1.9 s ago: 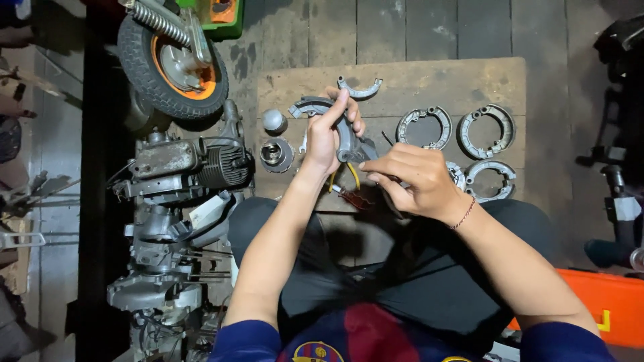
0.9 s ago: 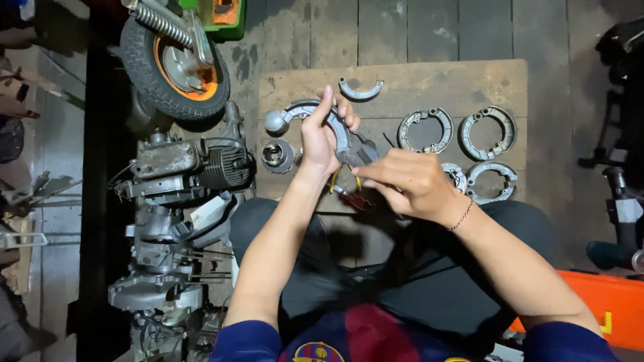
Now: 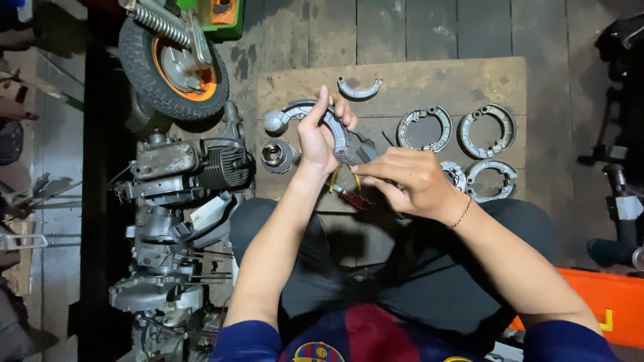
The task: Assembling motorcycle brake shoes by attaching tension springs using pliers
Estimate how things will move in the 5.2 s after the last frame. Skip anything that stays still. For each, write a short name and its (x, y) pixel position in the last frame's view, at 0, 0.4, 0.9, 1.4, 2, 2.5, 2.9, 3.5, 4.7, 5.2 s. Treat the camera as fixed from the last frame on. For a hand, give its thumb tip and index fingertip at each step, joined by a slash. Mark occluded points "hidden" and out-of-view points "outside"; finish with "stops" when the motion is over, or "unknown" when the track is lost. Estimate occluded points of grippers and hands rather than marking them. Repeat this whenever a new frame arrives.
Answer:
curved silver brake shoe: (327, 117) (327, 115) (327, 118) (327, 116) (327, 116) (327, 117) (327, 117) (329, 118) (335, 117) (341, 122)
left hand: (319, 88)/(326, 105) (319, 89)/(326, 104) (320, 89)/(327, 107) (319, 89)/(326, 103) (321, 89)/(328, 104) (324, 89)/(328, 104) (324, 90)/(328, 104) (326, 90)/(331, 103) (335, 90)/(339, 106) (343, 95)/(346, 110)
right hand: (368, 172)/(360, 168) (368, 169)/(359, 166) (371, 169)/(361, 165) (372, 168)/(361, 165) (376, 163)/(366, 163) (374, 165)/(367, 167) (374, 164)/(370, 169) (374, 165)/(371, 172) (376, 164)/(373, 170) (378, 165)/(376, 174)

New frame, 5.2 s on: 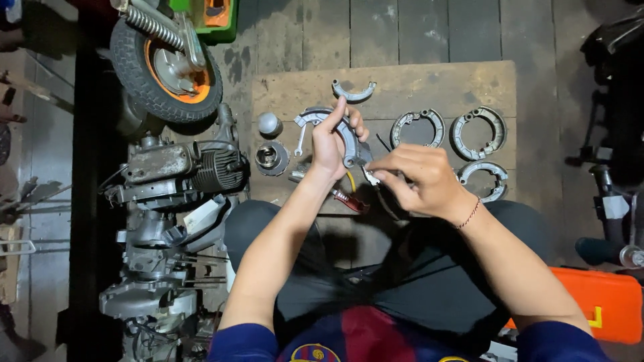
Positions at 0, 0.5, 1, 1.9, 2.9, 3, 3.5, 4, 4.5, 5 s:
curved silver brake shoe: (338, 123) (343, 120) (351, 124) stops
left hand: (340, 96)/(343, 112) (344, 94)/(348, 109) (354, 97)/(357, 111) stops
right hand: (377, 166)/(375, 176) (386, 172)/(379, 174) (393, 174)/(385, 179) (393, 178)/(384, 182) (391, 180)/(385, 182) (392, 179)/(382, 178) (393, 180)/(383, 179) (393, 179)/(384, 179) (393, 180)/(386, 183) (397, 178)/(390, 180)

